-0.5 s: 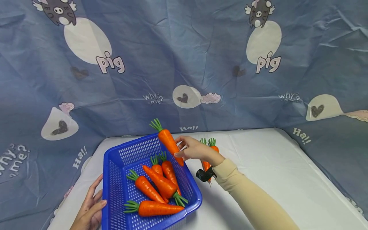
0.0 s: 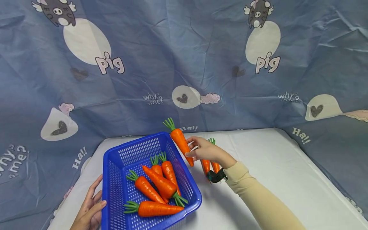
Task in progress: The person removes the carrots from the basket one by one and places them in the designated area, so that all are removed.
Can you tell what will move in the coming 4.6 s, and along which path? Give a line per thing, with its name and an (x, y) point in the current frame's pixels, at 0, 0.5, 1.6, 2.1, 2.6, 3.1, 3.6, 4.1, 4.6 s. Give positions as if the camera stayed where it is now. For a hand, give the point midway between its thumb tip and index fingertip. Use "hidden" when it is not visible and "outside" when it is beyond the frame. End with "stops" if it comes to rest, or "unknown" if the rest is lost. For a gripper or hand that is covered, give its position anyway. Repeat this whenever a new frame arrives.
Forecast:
orange toy carrot: (182, 144) (197, 145) (224, 151) (228, 156) (228, 158) stops
right hand: (181, 150) (195, 150) (221, 157) (226, 163) (226, 164) (224, 164) (224, 165) (224, 161) (214, 154)

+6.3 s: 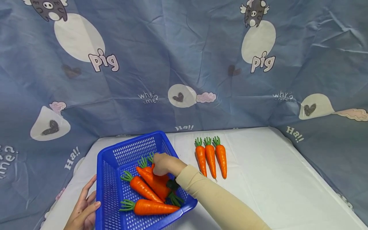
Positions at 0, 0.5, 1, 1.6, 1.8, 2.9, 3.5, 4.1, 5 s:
orange toy carrot: hidden hidden (156, 171) (157, 165) (157, 164) (172, 151) (185, 148) (200, 149) (216, 151)

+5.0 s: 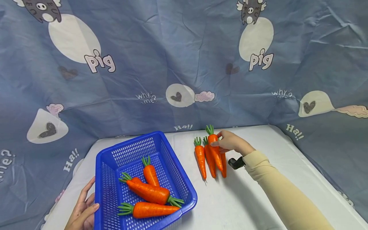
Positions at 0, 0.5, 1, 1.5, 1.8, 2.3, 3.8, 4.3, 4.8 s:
orange toy carrot: (216, 150) (222, 152) (227, 154) (232, 156) stops
right hand: (210, 143) (217, 145) (223, 146) (227, 149) (228, 151) (227, 152) (228, 150) (229, 147) (216, 142)

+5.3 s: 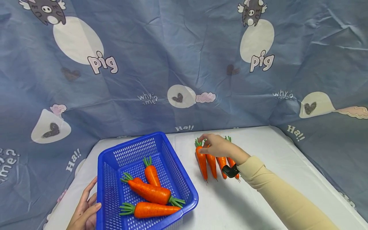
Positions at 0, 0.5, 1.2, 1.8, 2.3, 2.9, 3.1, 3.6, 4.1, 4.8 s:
orange toy carrot: (152, 192) (152, 192) (152, 192) (154, 190) (155, 182) (158, 173) (161, 174) (164, 173) (164, 172) (160, 172)
right hand: (195, 148) (168, 163) (144, 183) (146, 185) (148, 176) (151, 161) (152, 164) (158, 178) (158, 177) (153, 177)

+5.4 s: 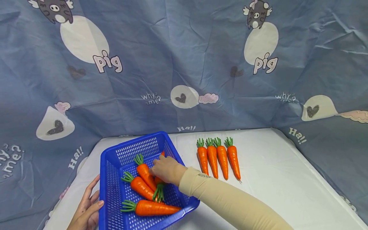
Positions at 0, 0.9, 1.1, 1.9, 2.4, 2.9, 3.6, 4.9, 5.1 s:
orange toy carrot: (161, 170) (153, 166) (154, 162) (179, 150) (204, 154) (218, 175) (219, 212) (214, 208) (214, 207)
right hand: (153, 175) (145, 170) (146, 165) (174, 142) (199, 142) (213, 162) (214, 202) (209, 197) (208, 196)

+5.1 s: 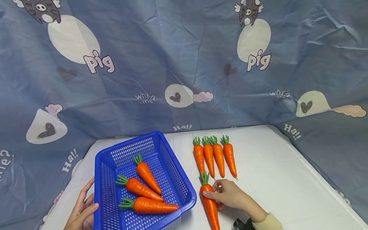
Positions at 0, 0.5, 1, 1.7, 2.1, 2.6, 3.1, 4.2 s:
right hand: (205, 194) (205, 193) (206, 193) (207, 192) (209, 193) (208, 194) (210, 191) (174, 164)

